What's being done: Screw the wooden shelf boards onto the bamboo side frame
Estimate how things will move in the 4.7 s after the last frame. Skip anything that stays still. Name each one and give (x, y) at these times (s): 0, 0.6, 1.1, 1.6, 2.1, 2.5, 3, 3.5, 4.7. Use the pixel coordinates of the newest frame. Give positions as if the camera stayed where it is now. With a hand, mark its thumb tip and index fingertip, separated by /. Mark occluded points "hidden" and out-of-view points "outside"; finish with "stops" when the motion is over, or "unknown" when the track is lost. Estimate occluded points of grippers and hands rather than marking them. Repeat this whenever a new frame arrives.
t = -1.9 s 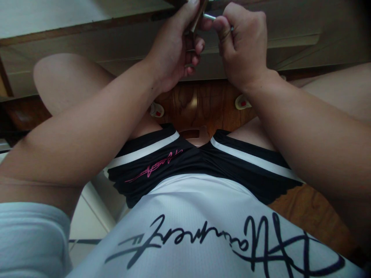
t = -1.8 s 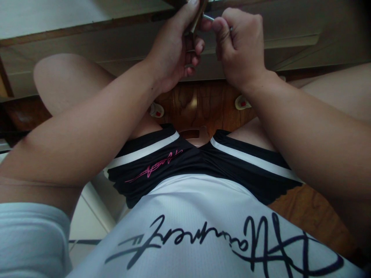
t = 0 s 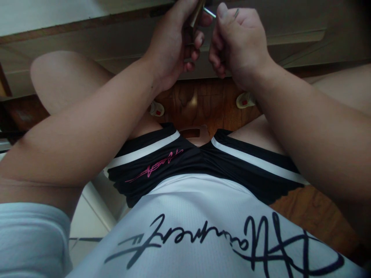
bamboo side frame: (198, 12) (198, 12) (198, 12) (198, 13) (199, 9) (201, 3) outside outside outside
left hand: outside/(211, 25) outside/(210, 23) outside/(211, 25) outside/(211, 25) outside/(211, 25) outside/(211, 24) outside/(211, 24) outside/(205, 14) outside/(211, 22)
right hand: (213, 7)/(222, 47) (218, 14)/(220, 46) (221, 8)/(218, 42) (218, 10)/(219, 42) (219, 11)/(215, 42) (219, 10)/(216, 40) (220, 8)/(218, 39) (219, 8)/(218, 40) (220, 7)/(221, 42)

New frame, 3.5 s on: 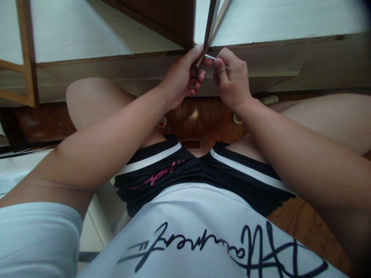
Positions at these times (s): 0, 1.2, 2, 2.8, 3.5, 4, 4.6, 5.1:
bamboo side frame: (212, 25) (214, 22) (211, 29) (208, 37) (208, 40) (208, 44) (206, 51) (205, 54)
left hand: (196, 36)/(208, 59) (201, 37)/(212, 64) (203, 41)/(212, 66) (203, 31)/(211, 65) (205, 32)/(213, 66) (205, 32)/(213, 66) (205, 35)/(213, 67) (205, 40)/(212, 67)
right hand: (217, 58)/(217, 75) (218, 57)/(219, 76) (214, 53)/(218, 80) (215, 55)/(217, 78) (213, 52)/(215, 79) (218, 54)/(225, 75) (215, 57)/(218, 82) (216, 58)/(215, 80)

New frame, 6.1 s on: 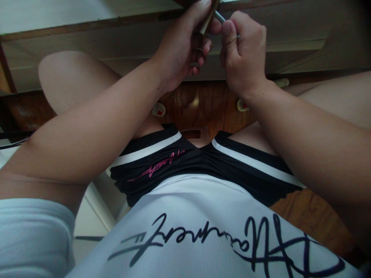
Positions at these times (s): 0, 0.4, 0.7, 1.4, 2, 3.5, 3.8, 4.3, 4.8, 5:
small metal hex key: (233, 32) (232, 34) (232, 33) (233, 34) (234, 34) (230, 35) (229, 33) (222, 37) (236, 30) (233, 29)
silver screw: (220, 17) (219, 20) (219, 19) (220, 19) (220, 18) (218, 22) (216, 20) (213, 25) (223, 16) (220, 16)
bamboo side frame: (209, 14) (210, 11) (211, 11) (214, 6) outside outside stops
right hand: (227, 19)/(218, 47) (227, 20)/(223, 52) (228, 18)/(223, 51) (229, 18)/(221, 51) (228, 17)/(228, 53) (227, 20)/(221, 54) (219, 20)/(222, 55) (222, 18)/(231, 53) (224, 18)/(228, 53) (223, 19)/(226, 50)

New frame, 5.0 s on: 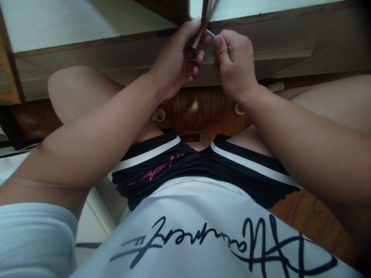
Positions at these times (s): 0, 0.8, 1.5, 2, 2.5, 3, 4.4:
small metal hex key: (223, 44) (220, 39) (218, 41) (216, 35) (216, 45) (219, 51) (218, 38)
silver screw: (210, 33) (210, 31) (208, 33) (206, 26) (205, 33) (206, 40) (207, 28)
bamboo side frame: (206, 17) outside hidden hidden hidden hidden hidden
left hand: (200, 1)/(212, 44) (195, 7)/(208, 44) (196, 6)/(206, 42) (195, 5)/(206, 42) (196, 1)/(203, 44) (196, 4)/(200, 47) (196, 3)/(206, 44)
right hand: (213, 35)/(218, 61) (221, 9)/(219, 59) (212, 37)/(215, 63) (215, 20)/(218, 61) (212, 37)/(214, 69) (211, 46)/(216, 66) (215, 23)/(217, 63)

